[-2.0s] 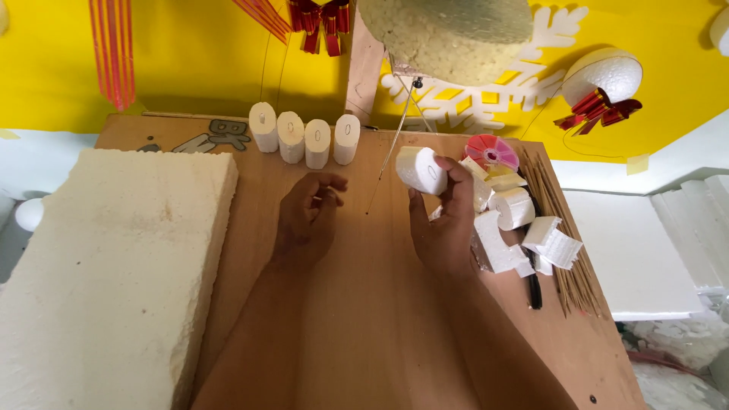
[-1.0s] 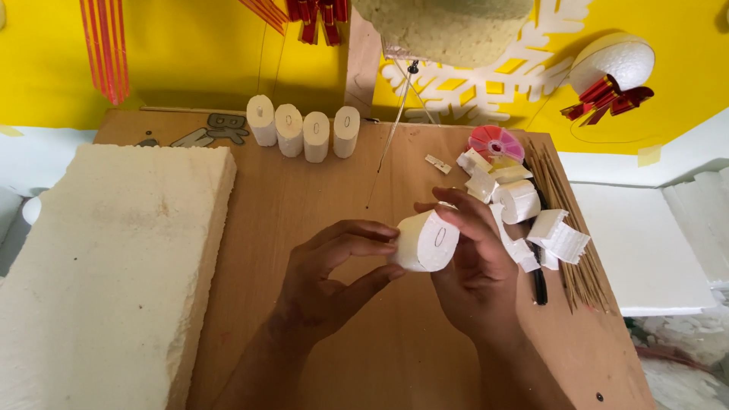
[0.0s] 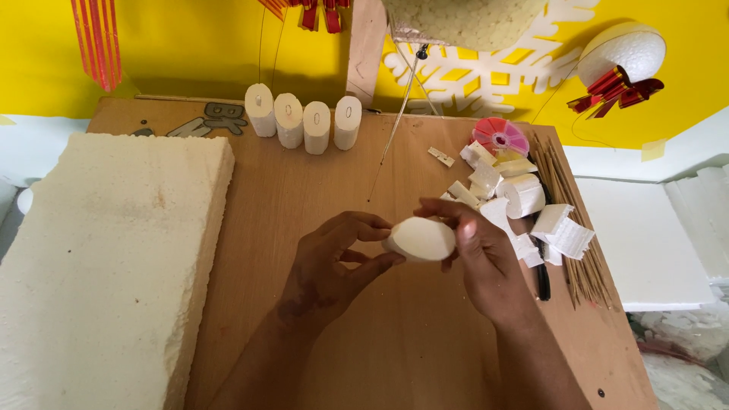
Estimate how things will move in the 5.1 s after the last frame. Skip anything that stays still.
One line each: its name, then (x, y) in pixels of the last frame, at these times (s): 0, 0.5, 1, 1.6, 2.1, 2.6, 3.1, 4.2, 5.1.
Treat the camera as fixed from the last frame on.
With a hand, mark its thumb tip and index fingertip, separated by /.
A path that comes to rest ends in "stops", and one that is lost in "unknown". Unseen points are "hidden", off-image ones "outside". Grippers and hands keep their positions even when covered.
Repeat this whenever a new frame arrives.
white oval foam block: (419, 240) (414, 229) (424, 229) (397, 195) (389, 180) (385, 182) stops
left hand: (394, 261)/(389, 233) (393, 256)/(391, 240) (393, 259)/(399, 246) (325, 201)/(327, 201) (326, 202)/(332, 202) (325, 207)/(334, 192) (328, 221)/(347, 184) stops
right hand: (470, 218)/(421, 204) (439, 229)/(422, 196) (432, 244)/(429, 198) (398, 203)/(402, 170) (393, 194)/(398, 161) (389, 199)/(387, 164) stops

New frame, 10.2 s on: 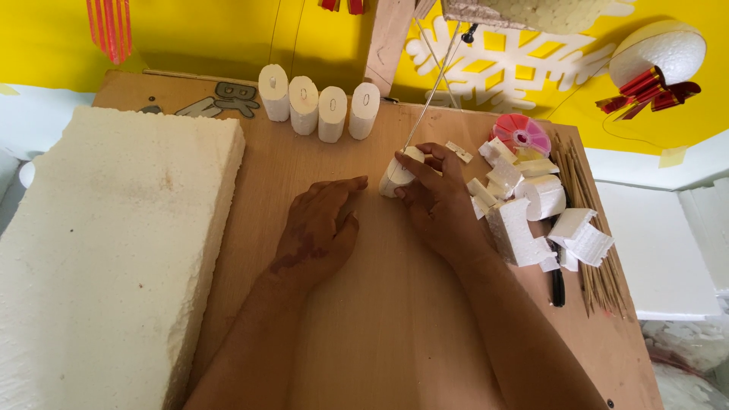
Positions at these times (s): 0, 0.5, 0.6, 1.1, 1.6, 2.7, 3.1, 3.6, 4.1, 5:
white oval foam block: (400, 172) (400, 171) (400, 172) (400, 171) (399, 171) (397, 169) (397, 168) (409, 171) (410, 260) (415, 239)
left hand: (349, 214)/(365, 182) (350, 214)/(365, 184) (349, 214)/(365, 182) (349, 212)/(366, 182) (348, 214)/(366, 182) (348, 215)/(366, 182) (348, 216)/(366, 182) (346, 216)/(363, 188) (410, 281)/(410, 230) (405, 261)/(412, 207)
right hand: (404, 189)/(398, 157) (404, 189)/(397, 155) (404, 187)/(398, 154) (405, 188)/(396, 155) (405, 187)/(395, 154) (407, 190)/(392, 158) (414, 185)/(392, 154) (414, 188)/(407, 160) (449, 227)/(419, 234) (465, 220)/(459, 214)

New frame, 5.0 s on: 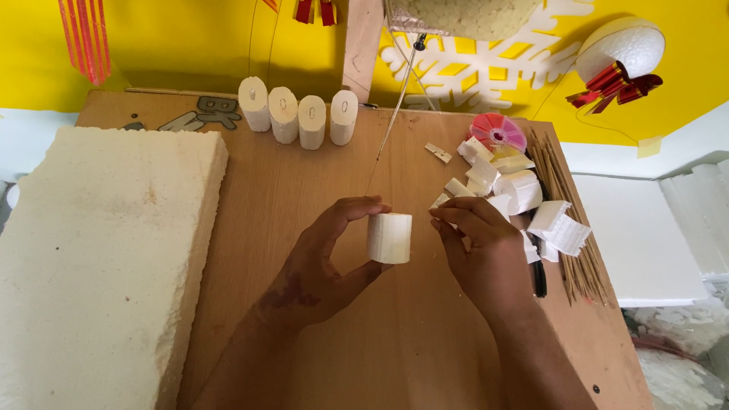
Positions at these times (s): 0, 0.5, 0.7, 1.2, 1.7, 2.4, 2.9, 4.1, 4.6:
white oval foam block: (390, 238) (396, 240) (400, 242) (434, 217) (430, 214) (417, 223) (419, 251) (413, 213) (403, 205)
left hand: (382, 260)/(384, 208) (387, 264)/(396, 210) (390, 266)/(401, 214) (396, 255)/(409, 210) (387, 245)/(392, 217) (385, 242)/(386, 230) (405, 275)/(381, 211) (382, 236)/(387, 218) (364, 230)/(364, 221)
right hand: (441, 218)/(434, 212) (460, 214)/(439, 206) (428, 250)/(421, 205) (436, 237)/(467, 200) (441, 233)/(470, 186) (419, 253)/(447, 190) (452, 229)/(399, 230) (425, 232)/(428, 187) (402, 229)/(423, 191)

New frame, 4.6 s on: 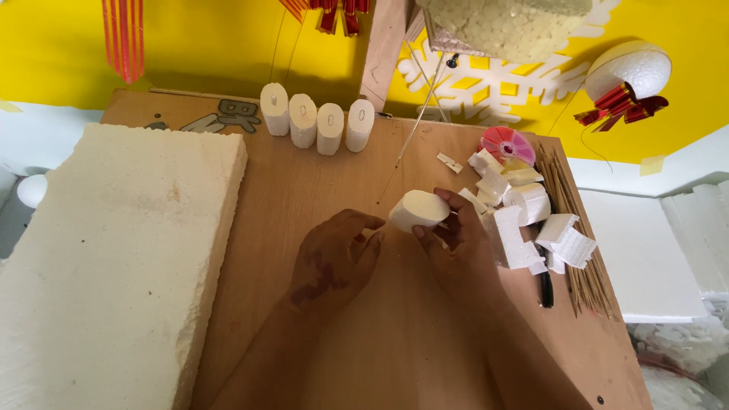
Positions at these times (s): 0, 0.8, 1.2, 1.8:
white oval foam block: (418, 212) (402, 199) stops
left hand: (382, 234)/(381, 226) (360, 218)/(359, 215) (358, 219)/(359, 214) (355, 226)/(360, 215)
right hand: (416, 235)/(438, 199) (407, 215)/(413, 178) stops

